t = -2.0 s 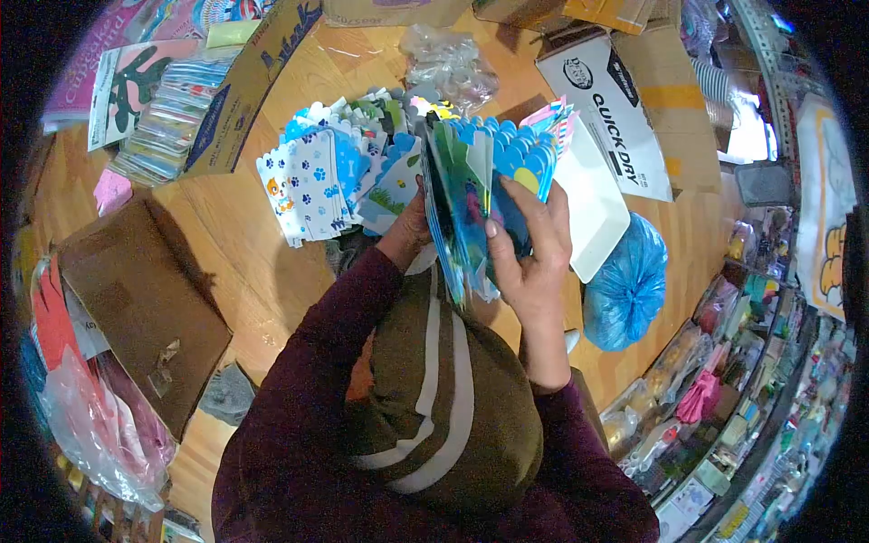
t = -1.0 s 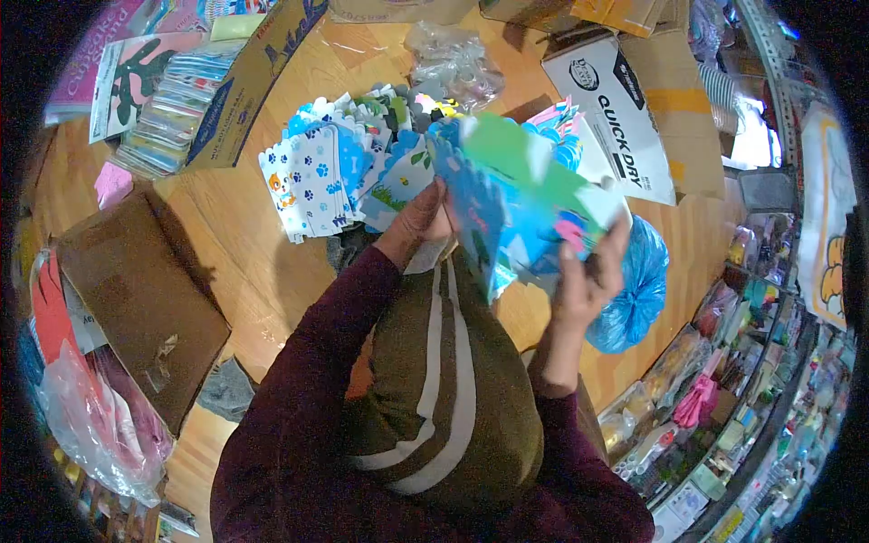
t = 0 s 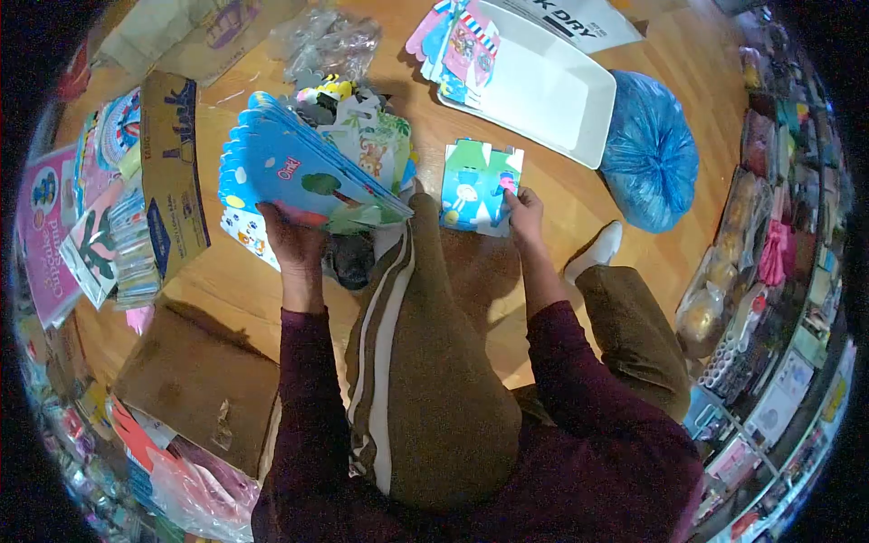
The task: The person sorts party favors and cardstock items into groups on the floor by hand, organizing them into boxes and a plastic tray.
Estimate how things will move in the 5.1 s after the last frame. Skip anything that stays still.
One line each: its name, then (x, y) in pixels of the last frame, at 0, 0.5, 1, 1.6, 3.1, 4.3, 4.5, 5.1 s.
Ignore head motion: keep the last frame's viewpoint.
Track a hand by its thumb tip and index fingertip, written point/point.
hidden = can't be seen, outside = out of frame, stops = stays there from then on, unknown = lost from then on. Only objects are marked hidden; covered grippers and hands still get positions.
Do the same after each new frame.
flat pink box with striped band: (470, 52) (470, 52) (474, 39) (534, 158) (474, 182) stops
flat blue-green Peppa Pig box: hidden hidden hidden (473, 61) (470, 39) (475, 42) (473, 42) (485, 50)
left hand: (239, 221)/(273, 171) (266, 201)/(285, 172) (258, 204)/(277, 173) (255, 202)/(277, 169) (241, 206)/(263, 175) (255, 201)/(278, 171) stops
right hand: (507, 192)/(506, 194) (494, 129)/(509, 119) (447, 55)/(482, 52) (565, 189)/(559, 184) (448, 54)/(485, 58) (444, 77)/(473, 62) (447, 68)/(478, 55) (477, 67)/(508, 42)

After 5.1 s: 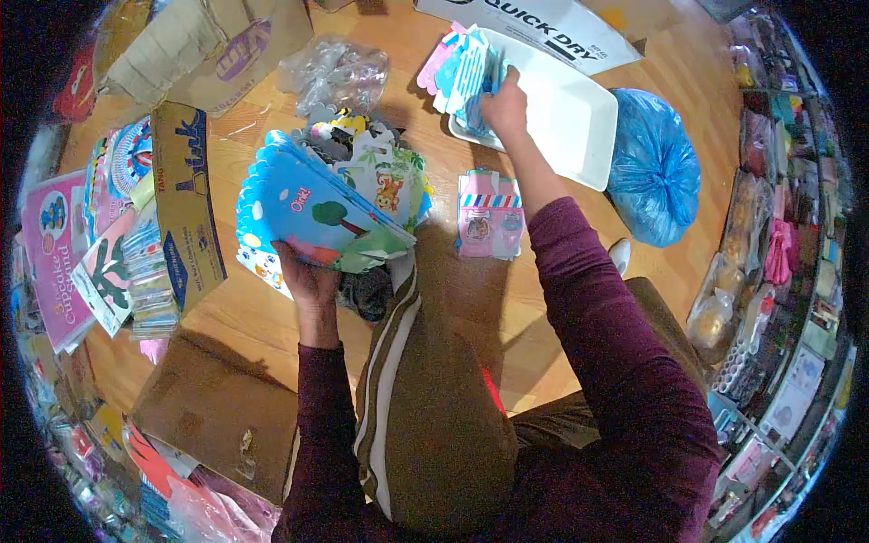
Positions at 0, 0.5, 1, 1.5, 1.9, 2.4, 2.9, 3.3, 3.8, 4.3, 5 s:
flat blue-green Peppa Pig box: (494, 81) (546, 111) (558, 109) (583, 113) (501, 222) (496, 216) (493, 215) stops
flat blue-striped Baby Shark box: (468, 76) (468, 76) (468, 76) (468, 76) (468, 76) (468, 76) (468, 76) (468, 76) (471, 68) (474, 71) (526, 102)
right hand: (486, 98)/(514, 72) (569, 116)/(574, 103) (574, 114)/(577, 108) (591, 132)/(595, 123) (518, 236)/(516, 222) (511, 228)/(526, 223) (491, 217)/(533, 205) (458, 205)/(504, 178) (446, 92)/(495, 76) (448, 96)/(487, 84) (543, 113)/(545, 113)

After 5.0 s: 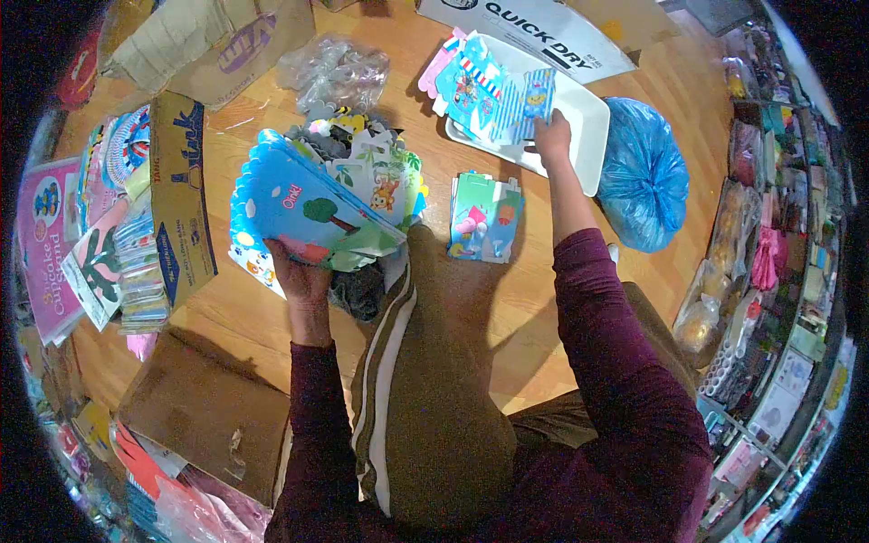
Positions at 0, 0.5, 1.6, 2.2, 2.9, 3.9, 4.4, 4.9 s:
flat blue-striped Baby Shark box: (523, 107) (549, 137) (486, 217) (480, 218) (480, 218) (480, 218) hidden hidden
flat blue Paw Patrol box: (470, 87) (470, 87) (470, 87) (471, 78) (470, 78) (544, 163) (490, 217) (488, 217)
right hand: (538, 119)/(540, 119) (568, 164)/(567, 154) (502, 238)/(517, 244) (452, 101)/(491, 88) (453, 107)/(484, 96) (568, 192)/(566, 186) (511, 238)/(512, 238) (504, 237)/(515, 247)

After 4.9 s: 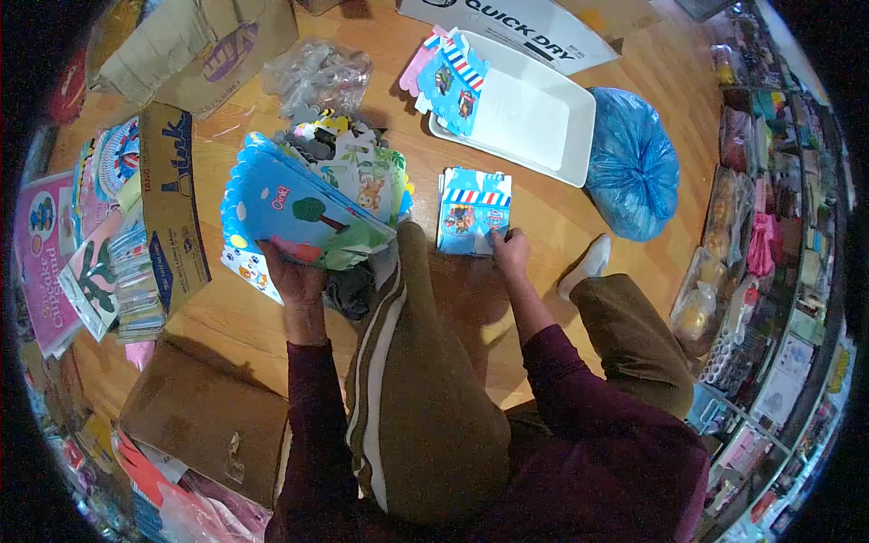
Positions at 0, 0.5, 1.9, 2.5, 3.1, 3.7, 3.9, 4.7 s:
stack of blue scalloped party boxes: (297, 205) (296, 206) (292, 206) (321, 193) (339, 198) (339, 177) (372, 153) (789, 265)
flat blue Paw Patrol box: (452, 86) (452, 86) (508, 97) (496, 116) (398, 210) (418, 159) (544, 146) (799, 298)
left hand: (258, 242)/(277, 208) (257, 244)/(276, 209) (250, 245)/(271, 213) (288, 222)/(301, 208) (332, 201)/(339, 193) (378, 194)/(376, 157) (436, 188)/(435, 136) (831, 279)/(791, 231)
right hand: (493, 232)/(505, 241) (497, 185)/(509, 183) (533, 107)/(534, 104) (552, 137)/(545, 117) (409, 157)/(387, 150) (526, 45)/(549, 1) (665, 139)/(655, 106) (814, 268)/(811, 229)

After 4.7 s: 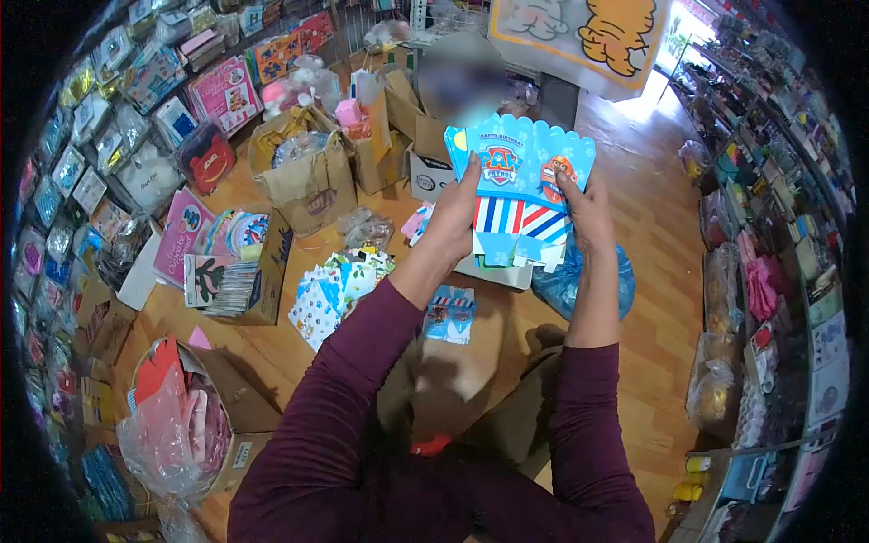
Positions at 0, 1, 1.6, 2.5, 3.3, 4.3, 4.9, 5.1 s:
stack of blue scalloped party boxes: (513, 183) (495, 166) (500, 149) (504, 194) (509, 150) (505, 141) (502, 159) (505, 164)
flat blue Paw Patrol box: (527, 187) (496, 171) (500, 155) (502, 199) (493, 161) (493, 152) (496, 163) (502, 170)
left hand: (473, 157)/(499, 172) (468, 155)/(476, 153) (471, 154)/(473, 148) (488, 180)/(444, 122) (459, 156)/(472, 149) (469, 160)/(479, 151) (475, 163)/(464, 148) (484, 166)/(469, 152)
right hand: (559, 172)/(559, 163) (526, 175)/(530, 159) (526, 184)/(541, 151) (535, 216)/(535, 185) (628, 164)/(613, 138) (548, 123)/(574, 88) (575, 140)/(585, 114) (561, 161)/(567, 133)

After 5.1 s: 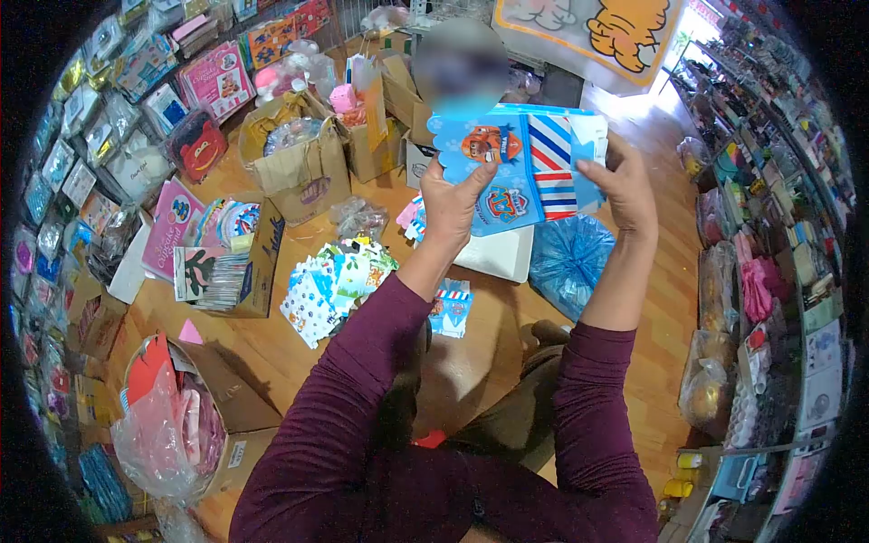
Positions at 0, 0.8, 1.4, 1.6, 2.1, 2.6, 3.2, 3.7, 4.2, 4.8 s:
stack of blue scalloped party boxes: (516, 160) (528, 117) (466, 122) (488, 129) (546, 179) (554, 159) (549, 163) stops
flat blue Paw Patrol box: (513, 167) (538, 127) (471, 127) (491, 135) (548, 184) (557, 162) (550, 166) stops
left hand: (494, 163)/(477, 146) (536, 204)/(508, 147) (470, 156)/(459, 140) (487, 164)/(475, 148) (532, 200)/(523, 183) (531, 210)/(525, 177) (534, 222)/(533, 191) (532, 217)/(527, 186) (536, 218)/(532, 190) (536, 214)/(533, 192)
right hand: (578, 161)/(583, 130) (572, 154)/(563, 132) (557, 151)/(544, 147) (601, 151)/(588, 145) (573, 185)/(576, 162) (584, 167)/(583, 146) (579, 166)/(580, 147) stops

